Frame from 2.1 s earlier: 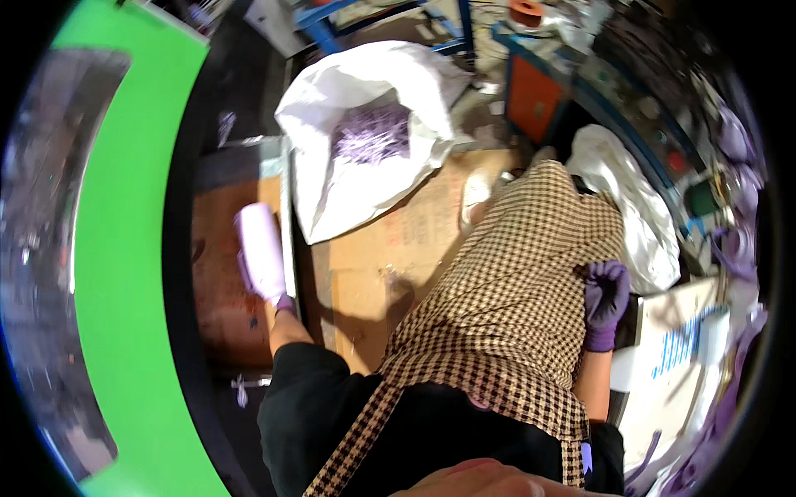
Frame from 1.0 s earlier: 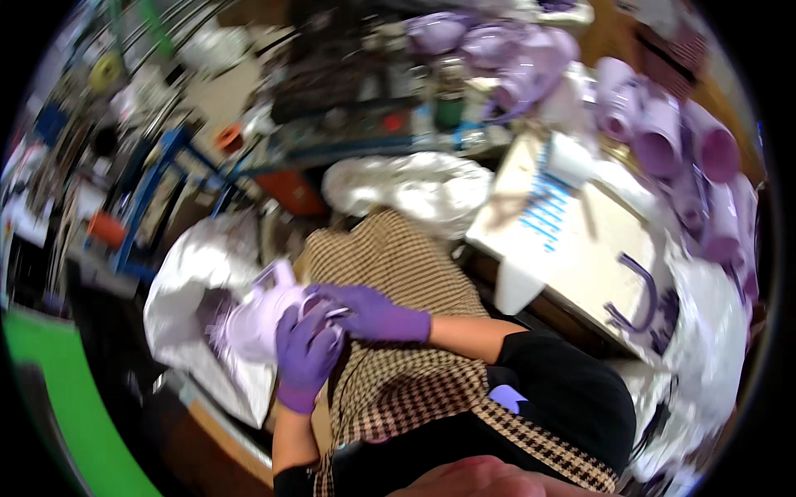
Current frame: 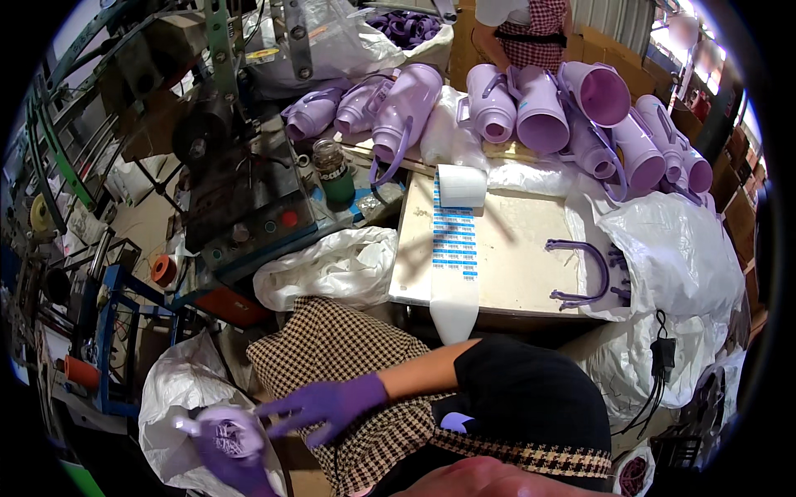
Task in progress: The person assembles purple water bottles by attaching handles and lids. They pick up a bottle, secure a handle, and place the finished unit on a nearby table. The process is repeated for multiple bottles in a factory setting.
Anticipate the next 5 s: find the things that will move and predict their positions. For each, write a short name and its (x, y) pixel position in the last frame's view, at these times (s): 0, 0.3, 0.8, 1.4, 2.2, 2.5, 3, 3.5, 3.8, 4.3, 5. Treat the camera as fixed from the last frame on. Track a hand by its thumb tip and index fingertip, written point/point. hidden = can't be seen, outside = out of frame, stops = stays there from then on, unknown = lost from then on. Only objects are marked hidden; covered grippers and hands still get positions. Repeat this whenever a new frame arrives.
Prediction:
lilac plastic flask body: (226, 434) (186, 441) (267, 429) (256, 419) (248, 411) (261, 407) (282, 364) (287, 357) (296, 352) (294, 352) (234, 289)
small blue and white sticker: hidden hidden hidden hidden hidden hidden (477, 272) (393, 273) (265, 304) (258, 305) hidden
translucent sealing ring: hidden hidden hidden (244, 396) (276, 403) (273, 411) hidden hidden hidden hidden hidden
left hand: (238, 430)/(214, 422) (195, 439)/(179, 434) (283, 426)/(272, 435) (280, 414)/(213, 400) (305, 404)/(242, 380) (294, 410)/(257, 387) (355, 433)/(369, 426) (365, 432)/(377, 424) (366, 431)/(385, 423) (368, 431)/(388, 423) (209, 384)/(214, 365)
right hand: (309, 432)/(273, 422) (314, 274)/(316, 269) (334, 275)/(334, 270) (269, 412)/(257, 400) (285, 416)/(282, 411) (295, 433)/(281, 428) (476, 276)/(479, 260) (400, 279)/(396, 272) (265, 295)/(266, 294) (259, 303)/(265, 282) (326, 334)/(327, 328)

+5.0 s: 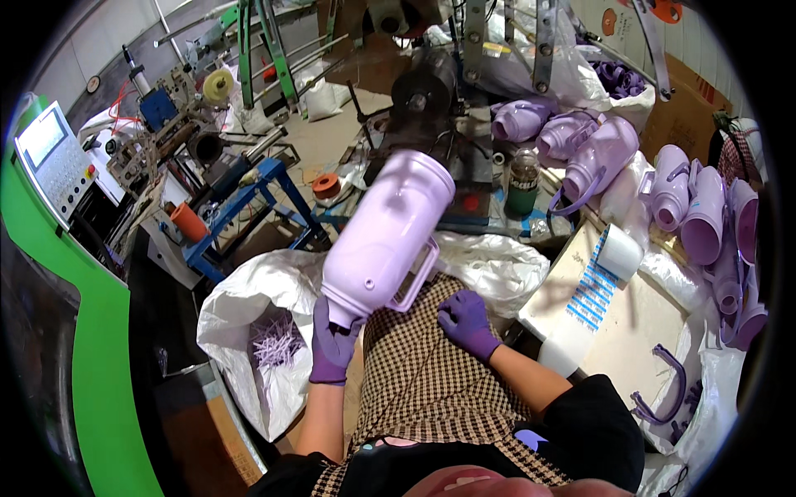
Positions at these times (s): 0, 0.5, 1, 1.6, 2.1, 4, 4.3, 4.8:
lilac plastic flask body: (387, 236) (417, 110) (422, 94) (423, 97) (423, 97) (407, 96) (349, 184) (437, 338)
purple curved handle: hidden hidden hidden hidden hidden (670, 268) (685, 280) (470, 140)
purple curved handle: (680, 385) (680, 385) (680, 385) (680, 385) hidden (661, 287) stops
left hand: (317, 299)/(331, 287) (409, 128)/(401, 130) (427, 127)/(408, 89) (441, 294)/(441, 286) (461, 296)/(460, 289) (416, 124)/(395, 125) (262, 246)/(266, 224) (403, 245)/(422, 239)
right hand: (441, 315)/(445, 310) (440, 315)/(444, 311) (440, 315)/(444, 311) (458, 318)/(461, 312) (674, 339)/(675, 342) (626, 321)/(633, 305) (652, 324)/(659, 308) (530, 241)/(520, 223)

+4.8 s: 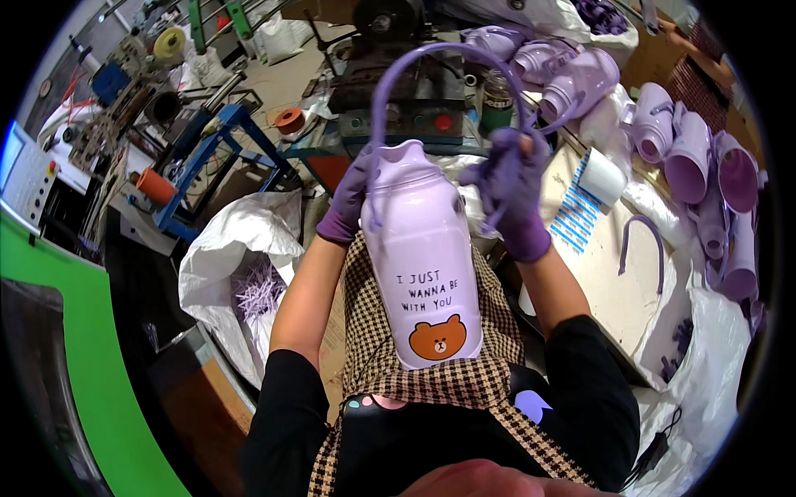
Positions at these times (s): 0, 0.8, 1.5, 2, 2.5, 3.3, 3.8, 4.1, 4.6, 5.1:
lilac plastic flask body: (420, 258) (441, 258) (449, 251) (451, 254) (471, 254) (635, 82) stops
purple curved handle: (445, 47) (405, 221) (457, 77) (551, 272) (521, 106) (577, 131) (607, 148) stops
left hand: (376, 160)/(397, 154) (402, 144)/(416, 150) (401, 155)/(425, 140) (444, 233)/(451, 227) (434, 195)/(427, 152) (437, 270)/(444, 259) (430, 280)/(433, 272) stops
right hand: (514, 151)/(502, 133) (450, 218)/(461, 207) (513, 150)/(486, 141) (503, 145)/(473, 134) (497, 157)/(479, 151) (630, 117)/(623, 110) (456, 237)/(440, 229) stops

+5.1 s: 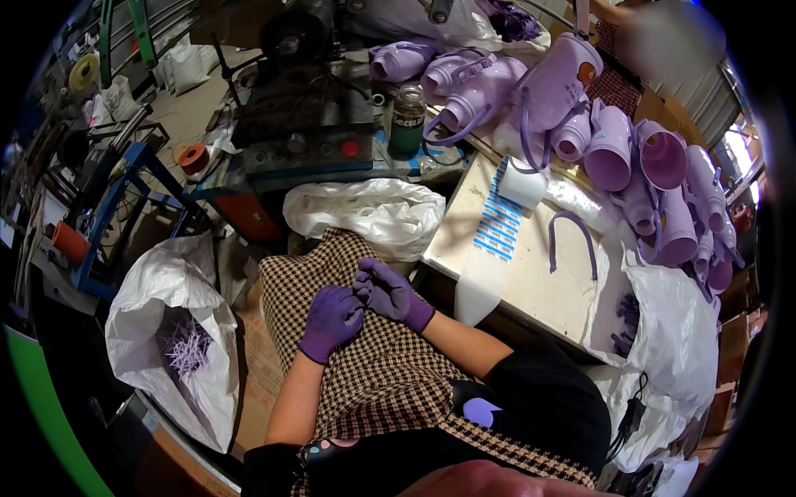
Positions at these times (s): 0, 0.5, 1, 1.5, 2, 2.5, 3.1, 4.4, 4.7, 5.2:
white sack of translucent rings: (366, 215) (366, 215) (366, 215) (366, 215) (366, 215) (366, 230) (366, 235) (364, 218) (363, 222) (358, 216)
left hand: (360, 314)/(357, 308) (361, 313)/(357, 306) (362, 311)/(356, 308) (346, 315)/(340, 309) (282, 300)/(281, 283) (339, 255)/(342, 250) (352, 294)/(351, 294) (356, 267)/(356, 267) (351, 266)/(354, 264) (374, 225)/(380, 210)
right hand: (378, 264)/(363, 263) (379, 264)/(362, 263) (376, 264)/(361, 264) (359, 269)/(345, 272) (348, 273)/(341, 268) (404, 199)/(414, 189) (417, 188)/(419, 186) (380, 285)/(383, 274) (387, 257)/(383, 233) (415, 204)/(419, 202)

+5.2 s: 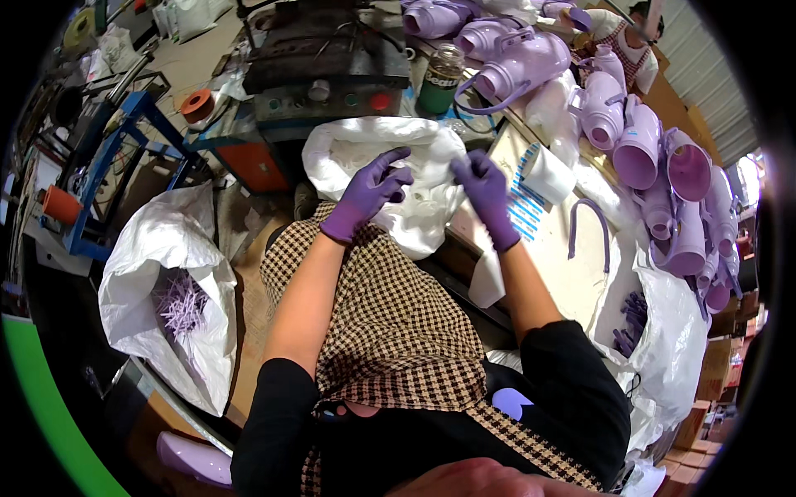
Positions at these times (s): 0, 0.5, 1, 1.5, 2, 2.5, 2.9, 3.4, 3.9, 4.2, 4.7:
lilac plastic flask body: (195, 458) (195, 458) (195, 458) (195, 458) (195, 458) (195, 458) (195, 458) (210, 468) (193, 461) (164, 415) (254, 260)
left hand: (405, 184)/(410, 169) (406, 210)/(411, 179) (392, 190)/(387, 167) (402, 199)/(400, 185) (400, 198)/(398, 185) (303, 213)/(301, 190) (245, 388)/(236, 384) (230, 447)/(230, 452) (200, 432)/(204, 435) (189, 449)/(194, 444) (267, 320)/(252, 309)
right hand: (449, 166)/(452, 165) (417, 216)/(415, 194) (498, 131)/(498, 125) (497, 133)/(498, 132) (507, 148)/(494, 130) (604, 218)/(614, 214) (550, 257)/(557, 250) (409, 301)/(394, 289) (387, 298)/(364, 295) (365, 324)/(339, 320) (267, 334)/(253, 259)

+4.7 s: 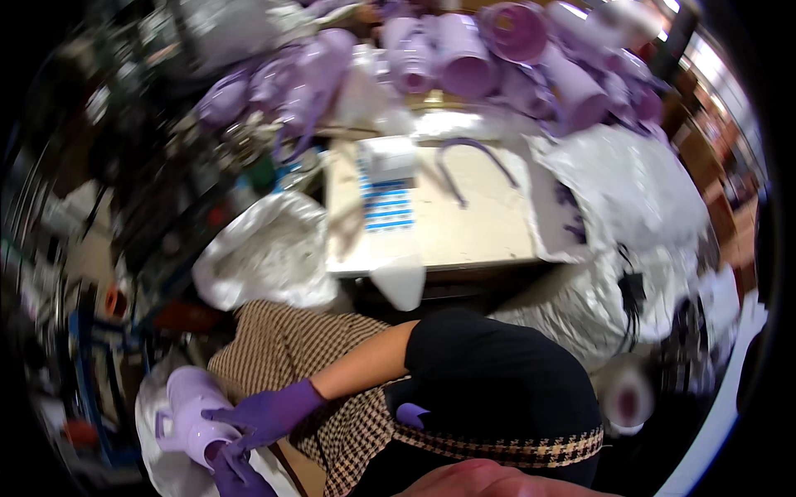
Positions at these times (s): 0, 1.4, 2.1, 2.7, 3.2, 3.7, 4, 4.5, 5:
lilac plastic flask body: (200, 416) (213, 440) (185, 494) (227, 464) (224, 457) (224, 456) (216, 456) (206, 459) (212, 428)
translucent sealing ring: hidden hidden hidden hidden hidden hidden (241, 406) (274, 423) (276, 415)
left hand: (235, 447)/(226, 443) (253, 411)/(219, 410) (194, 482)/(169, 492) (272, 444)/(259, 446) (275, 430)/(249, 432) (267, 429)/(218, 438) (264, 420)/(196, 435) (277, 418)/(221, 405) (285, 405)/(249, 393)
right hand: (241, 456)/(209, 409) (293, 430)/(251, 427) (272, 309)/(258, 300) (281, 249)/(272, 245) (271, 242)/(262, 227) (262, 248)/(270, 237) (270, 421)/(243, 412) (277, 418)/(262, 419) (315, 417)/(290, 422)

